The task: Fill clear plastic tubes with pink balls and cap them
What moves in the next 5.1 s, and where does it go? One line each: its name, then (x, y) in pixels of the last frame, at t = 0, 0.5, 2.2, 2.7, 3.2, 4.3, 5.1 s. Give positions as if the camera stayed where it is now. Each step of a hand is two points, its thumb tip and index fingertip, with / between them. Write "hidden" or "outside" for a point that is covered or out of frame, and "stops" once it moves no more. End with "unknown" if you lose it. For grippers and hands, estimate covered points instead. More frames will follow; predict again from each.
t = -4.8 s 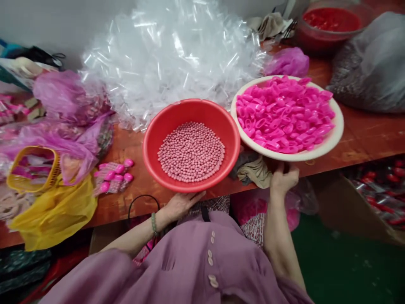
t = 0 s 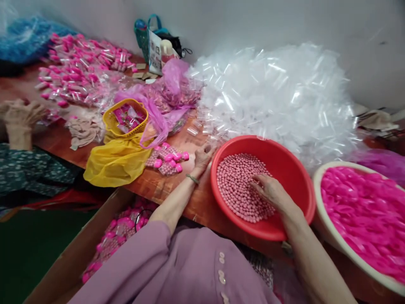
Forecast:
clear plastic tube: (208, 149) (227, 155) (238, 173) (234, 175) (258, 186) (275, 182) (278, 180)
left hand: (216, 146)/(213, 152) (229, 159)/(226, 156) (238, 175)/(241, 174) (232, 173)/(232, 173) (247, 187)/(251, 186) (237, 180)/(233, 184) (247, 162)/(252, 163)
right hand: (252, 182)/(251, 182) (232, 170)/(230, 151) unknown

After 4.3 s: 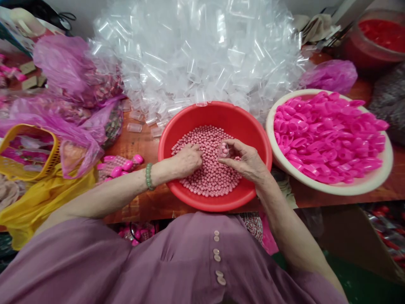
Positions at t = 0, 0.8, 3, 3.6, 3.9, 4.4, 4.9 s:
clear plastic tube: (224, 150) (227, 147) (211, 156) (197, 159) (199, 162) stops
left hand: (197, 162)/(195, 167) (202, 137)/(209, 135) (208, 166)/(215, 160) (204, 177)/(212, 155) (206, 175)/(214, 159) (209, 180)/(214, 166) (206, 176)/(209, 168)
right hand: (217, 160)/(219, 144) (219, 157)/(222, 142) (216, 167)/(213, 159) (221, 179)/(219, 174) (227, 170)/(224, 159) (208, 170)/(205, 161) (204, 171)/(215, 164)

